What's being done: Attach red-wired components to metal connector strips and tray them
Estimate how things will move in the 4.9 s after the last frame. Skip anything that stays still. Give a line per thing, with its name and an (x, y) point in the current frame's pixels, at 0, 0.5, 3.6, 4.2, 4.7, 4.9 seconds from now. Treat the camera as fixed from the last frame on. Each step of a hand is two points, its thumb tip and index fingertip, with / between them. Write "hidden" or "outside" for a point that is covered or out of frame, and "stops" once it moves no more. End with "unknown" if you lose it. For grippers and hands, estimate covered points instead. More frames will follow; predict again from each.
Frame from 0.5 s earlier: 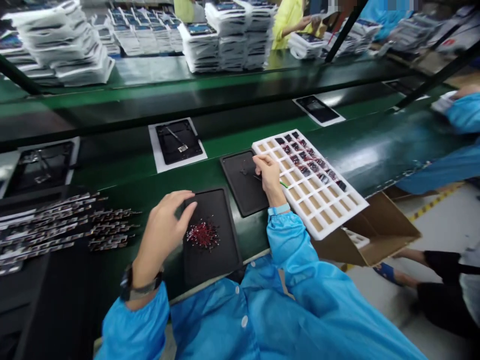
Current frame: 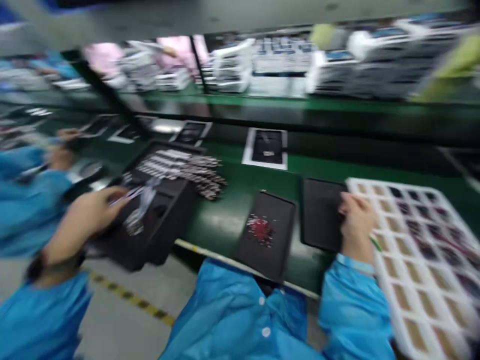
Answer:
left hand: (138, 187)/(133, 193) (138, 214)/(138, 207) (433, 148)/(404, 150) (251, 243)/(255, 224) unknown
right hand: (339, 190)/(342, 196) (335, 189)/(336, 190) (312, 236)/(305, 240) (314, 235)/(307, 234) (299, 230)/(301, 231) (300, 230)/(302, 230)

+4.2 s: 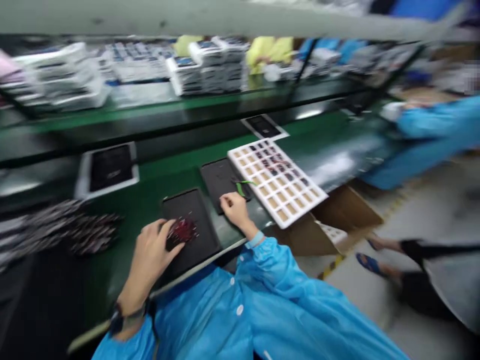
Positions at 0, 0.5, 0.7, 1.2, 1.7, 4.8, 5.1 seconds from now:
small black tray of red-wired components: (189, 230) (189, 230) (189, 230) (189, 230) (189, 230) (189, 230) (195, 214)

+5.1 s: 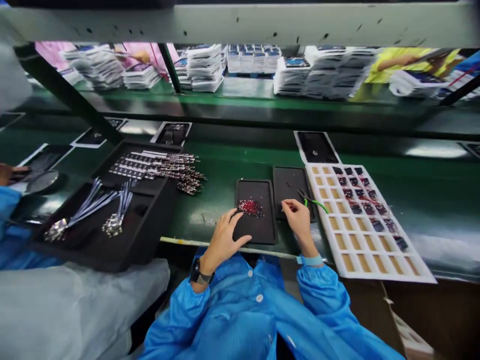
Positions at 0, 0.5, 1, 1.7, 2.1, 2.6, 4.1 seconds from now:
small black tray of red-wired components: (254, 210) (242, 192) stops
large empty black foam tray: hidden hidden hidden (142, 237) (142, 237) (147, 204) (86, 225)
left hand: (249, 234)/(246, 214) (226, 217)/(224, 209) (226, 182)/(225, 185) (170, 189)/(175, 194) (133, 216)/(132, 206) (135, 204)/(134, 199) (92, 234)/(84, 229)
right hand: (283, 202)/(281, 204) (280, 201)/(277, 203) (368, 229)/(363, 229) (281, 184)/(284, 183) (269, 188)/(271, 187) unknown

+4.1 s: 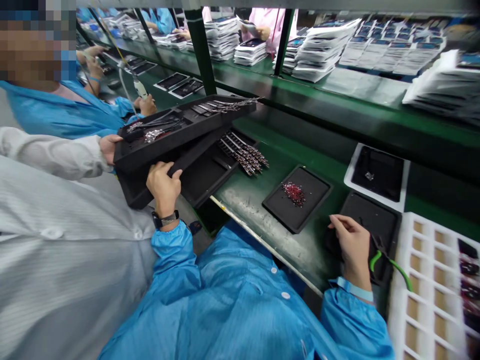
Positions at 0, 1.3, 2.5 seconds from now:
large empty black foam tray: (179, 162) (176, 136) (165, 141)
bundle of metal connector strips: (245, 153) (228, 144) (237, 150)
left hand: (180, 170)/(177, 164) (179, 156)/(175, 151) (174, 152)/(172, 150)
right hand: (331, 217)/(331, 216) (230, 153)/(238, 138) (224, 146)/(238, 137)

